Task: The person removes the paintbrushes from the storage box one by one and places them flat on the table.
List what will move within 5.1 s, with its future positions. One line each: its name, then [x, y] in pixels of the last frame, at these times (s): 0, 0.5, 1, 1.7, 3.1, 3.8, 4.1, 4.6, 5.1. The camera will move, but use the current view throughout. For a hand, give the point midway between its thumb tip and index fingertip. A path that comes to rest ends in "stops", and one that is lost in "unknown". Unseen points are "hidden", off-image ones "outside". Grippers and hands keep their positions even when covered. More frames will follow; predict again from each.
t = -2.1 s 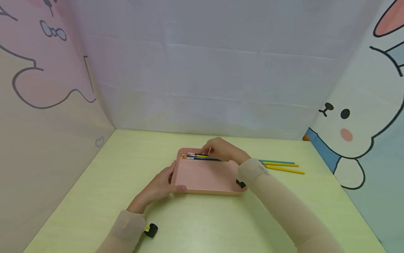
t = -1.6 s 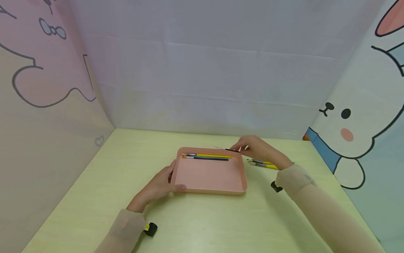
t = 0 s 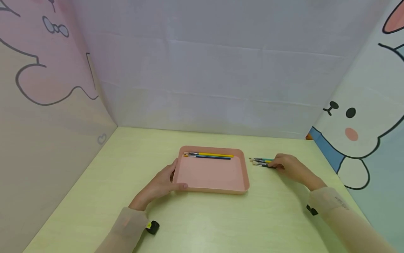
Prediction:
dark blue paintbrush: [208, 157] [208, 157] [208, 157] [208, 157] [205, 159] [205, 160] [204, 156] [221, 150] [254, 157]
right hand: [271, 168] [268, 162] [236, 148] [205, 150] [203, 158] [203, 157] [204, 155] [223, 151] [254, 158]

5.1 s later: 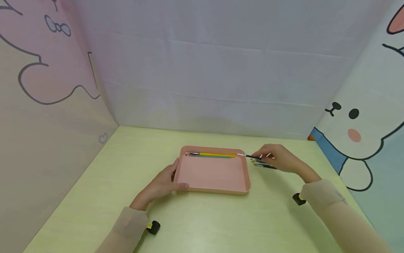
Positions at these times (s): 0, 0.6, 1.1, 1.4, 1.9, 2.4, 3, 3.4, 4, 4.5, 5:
dark blue paintbrush: [257, 157] [273, 166] [277, 169] [277, 169] [276, 168] [281, 172] stops
right hand: [256, 158] [272, 166] [276, 170] [276, 170] [275, 167] [256, 154] [219, 146] [206, 150] [206, 160] [208, 159] [205, 160]

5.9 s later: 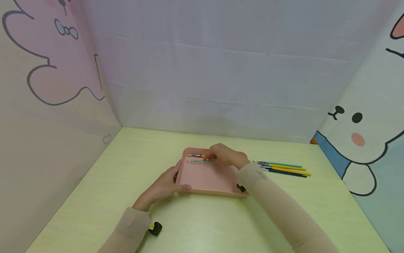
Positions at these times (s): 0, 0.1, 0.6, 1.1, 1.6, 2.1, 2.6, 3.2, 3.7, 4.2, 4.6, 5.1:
thin teal paintbrush: [210, 161] [210, 159] [226, 154] [252, 157] [278, 171] stops
right hand: [207, 160] [209, 159] [228, 154] [255, 158] [278, 171] [278, 174] [277, 170] [246, 153] [219, 151] [208, 158] [208, 160] [208, 162]

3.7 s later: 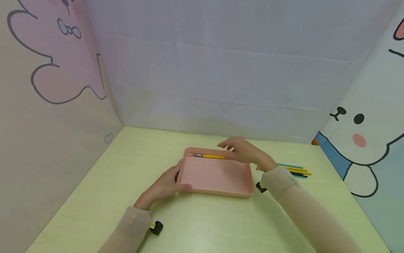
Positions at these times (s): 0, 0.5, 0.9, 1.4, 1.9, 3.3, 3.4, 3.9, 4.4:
yellow flat paintbrush: [214, 157] [214, 157] [211, 156] [211, 156] [211, 158] [212, 161] [213, 159] [232, 154] [258, 160]
right hand: [221, 151] [209, 158] [209, 160] [209, 162] [210, 161] [212, 158] [213, 157] [235, 154] [260, 161]

